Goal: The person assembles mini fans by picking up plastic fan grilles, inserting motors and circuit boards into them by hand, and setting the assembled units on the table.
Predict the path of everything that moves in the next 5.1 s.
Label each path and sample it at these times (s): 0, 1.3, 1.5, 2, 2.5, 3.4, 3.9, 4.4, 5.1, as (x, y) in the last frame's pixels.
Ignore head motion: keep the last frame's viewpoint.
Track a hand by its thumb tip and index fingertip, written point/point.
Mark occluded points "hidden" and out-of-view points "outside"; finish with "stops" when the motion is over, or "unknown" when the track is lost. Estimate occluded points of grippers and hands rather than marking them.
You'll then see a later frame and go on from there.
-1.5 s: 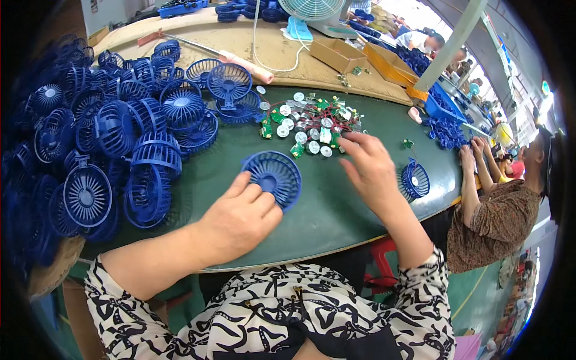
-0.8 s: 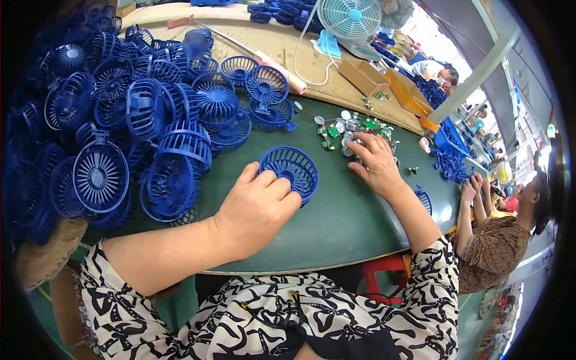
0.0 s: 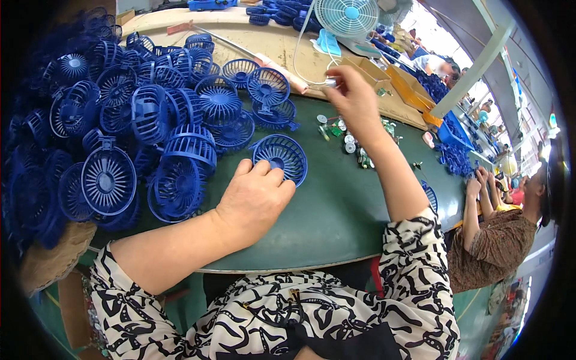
blue fan grille: (279, 160) (350, 223) (344, 222) (333, 224) (344, 223) (435, 193) stops
blue fan grille: hidden (271, 166) (271, 166) (271, 166) (271, 166) (300, 184) (317, 198) (323, 201) (327, 220)
motor wired to green circuit board: (330, 83) (374, 206) (343, 225) (329, 227) (327, 225) hidden hidden hidden (433, 194)
motor wired to green circuit board: hidden (323, 119) (323, 119) (323, 119) (323, 119) (323, 119) (323, 119) (311, 112) (368, 222)
left hand: (274, 197)/(277, 195) (286, 238)/(302, 223) (291, 235)/(301, 226) (291, 236)/(298, 229) (288, 235)/(299, 227) (286, 211)/(293, 185) (296, 229)/(298, 203) (288, 215)/(300, 202) (279, 231)/(297, 216)
right hand: (324, 88)/(326, 74) (361, 215)/(369, 205) (333, 237)/(338, 220) (325, 239)/(321, 220) (320, 261)/(320, 232) (370, 126)/(380, 114) (346, 122)/(354, 98) (304, 118)/(312, 109) (358, 231)/(369, 210)

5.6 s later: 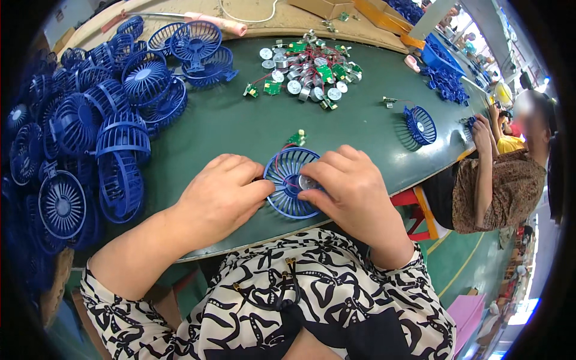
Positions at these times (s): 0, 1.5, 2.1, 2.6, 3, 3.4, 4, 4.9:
blue fan grille: (295, 183) (304, 180) (404, 124) (443, 124) stops
blue fan grille: (167, 103) (167, 103) (221, 117) (246, 146) (212, 107) (276, 171) (276, 170) (271, 168)
motor wired to green circuit board: (307, 182) (296, 181) (405, 128) hidden hidden hidden (445, 127) (445, 127)
motor wired to green circuit board: hidden hidden hidden hidden (318, 57) (344, 119) (330, 128) (370, 156)
left hand: (255, 203)/(267, 188) (260, 204)/(271, 182) (223, 140)/(232, 118) (254, 184)/(263, 148) (215, 114)/(224, 115) (274, 216)/(275, 195) (232, 187)/(254, 164) (236, 201)/(247, 170)
right hand: (304, 197)/(306, 178) (304, 221)/(293, 187) (395, 142)/(402, 125) (328, 82)/(329, 70) (314, 57)/(318, 56) (348, 98)/(348, 94) (322, 137)/(330, 123) (364, 150)/(369, 152)

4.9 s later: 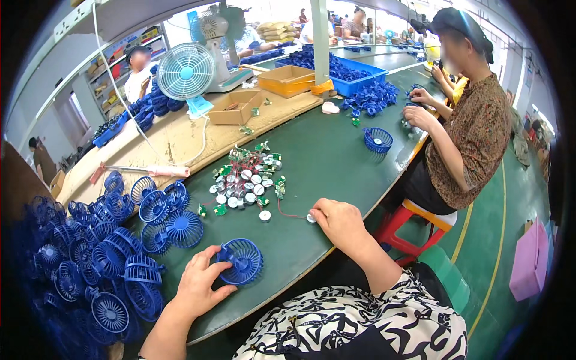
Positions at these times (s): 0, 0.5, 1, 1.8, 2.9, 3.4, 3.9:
blue fan grille: (239, 261) (243, 266) (260, 274) (249, 276) (306, 193) (327, 167) (327, 167)
blue fan grille: (156, 237) (156, 237) (156, 237) (156, 237) (156, 237) (183, 243) (172, 251)
blue fan grille: (184, 228) (184, 228) (184, 228) (184, 228) (184, 228) (226, 246) (210, 237)
motor wired to green circuit board: (312, 217) (312, 217) (275, 246) (252, 275) (308, 195) (326, 169) (326, 169)
motor wired to green circuit board: (265, 216) (265, 216) (265, 216) (265, 216) (265, 216) (259, 216) (282, 221)
left hand: (231, 291)/(227, 268) (232, 294)/(229, 269) (238, 295)/(242, 283) (247, 291)/(248, 280) (191, 257)/(178, 228) (224, 273)/(219, 244) (196, 259)/(189, 238)
right hand: (309, 213)/(317, 211) (304, 227)/(311, 216) (272, 256)/(275, 239) (274, 281)/(262, 267) (310, 222)/(306, 199) (270, 237)/(257, 218) (287, 229)/(292, 217)

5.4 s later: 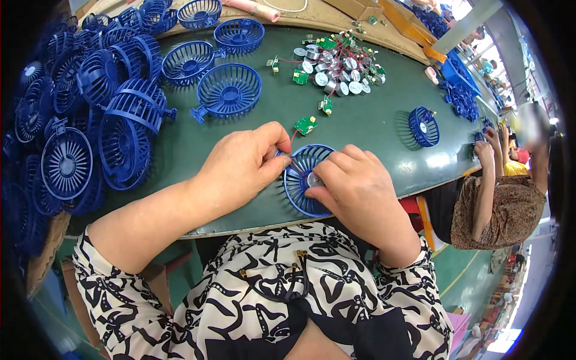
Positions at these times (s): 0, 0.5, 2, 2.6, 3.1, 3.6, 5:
blue fan grille: (314, 180) (317, 181) (450, 135) stops
blue fan grille: (229, 90) (229, 90) (298, 164) (304, 166) (306, 172) (315, 175) (312, 171)
motor wired to green circuit board: (315, 180) (315, 182) (451, 137) stops
motor wired to green circuit board: hidden hidden (332, 111) (378, 159) (360, 154) (366, 153) (314, 173)
left hand: (282, 163)/(277, 152) (272, 174)/(271, 153) (267, 197)/(285, 164) (261, 174)/(276, 157) (257, 183)/(271, 168) (270, 189)/(280, 175) (272, 188)/(280, 175)
right hand: (313, 194)/(321, 180) (311, 217)/(312, 185) (337, 132)/(336, 115) (363, 161)/(373, 144) (352, 157)/(358, 151) (358, 159)/(367, 148) (307, 204)/(312, 167)

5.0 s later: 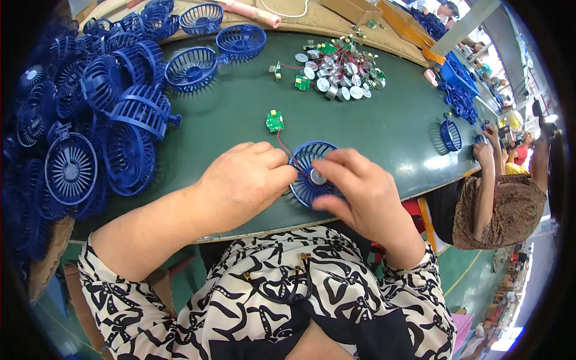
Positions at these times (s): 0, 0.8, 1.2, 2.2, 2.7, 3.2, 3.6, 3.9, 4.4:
blue fan grille: (317, 174) (360, 152) (429, 133) stops
blue fan grille: (192, 69) (208, 82) (306, 142) (318, 145) (333, 192) (332, 182) (334, 180) (341, 183) (352, 189)
motor wired to green circuit board: (319, 175) (357, 154) (426, 135) stops
motor wired to green circuit board: hidden hidden hidden (372, 43) (327, 127) (379, 166) (387, 164) (380, 163) (335, 188)
left hand: (277, 190)/(285, 178) (204, 107)/(206, 88) (250, 151)/(267, 150) (260, 170)/(277, 153) (264, 188)/(284, 181) (260, 179)/(278, 171) (257, 176)/(277, 169) (262, 177)/(280, 171) (265, 189)/(282, 180)
right hand: (312, 206)/(317, 169) (333, 184)/(346, 159) (394, 143)/(407, 125) (359, 44)/(361, 51) (299, 131)/(304, 124) (340, 169)/(348, 153) (354, 160)/(363, 152) (333, 165)/(346, 153) (301, 192)/(308, 178)

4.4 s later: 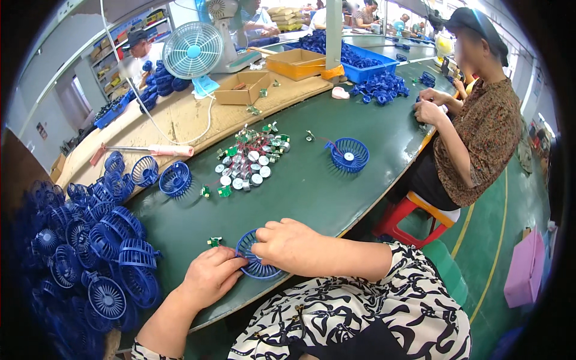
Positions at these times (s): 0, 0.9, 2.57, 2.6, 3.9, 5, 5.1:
blue fan grille: (261, 254) (257, 253) (300, 172) stops
blue fan grille: (176, 179) (176, 179) (216, 229) (218, 229) (260, 247) (262, 254) (263, 254)
motor wired to green circuit board: (262, 256) (253, 254) (324, 164) stops
motor wired to green circuit board: hidden hidden hidden hidden (311, 168) (308, 216) (309, 211)
left hand: (237, 274)/(243, 263) (245, 272)/(246, 254) (209, 249)/(205, 227) (212, 251)/(207, 229) (239, 270)/(243, 256) (236, 274)/(243, 261) (237, 274)/(243, 262)
right hand: (263, 264)/(262, 253) (287, 272)/(266, 254) (249, 234)/(232, 228) (253, 229)/(235, 222) (302, 151)/(304, 149) (309, 218)/(322, 216) (314, 217)/(325, 214)

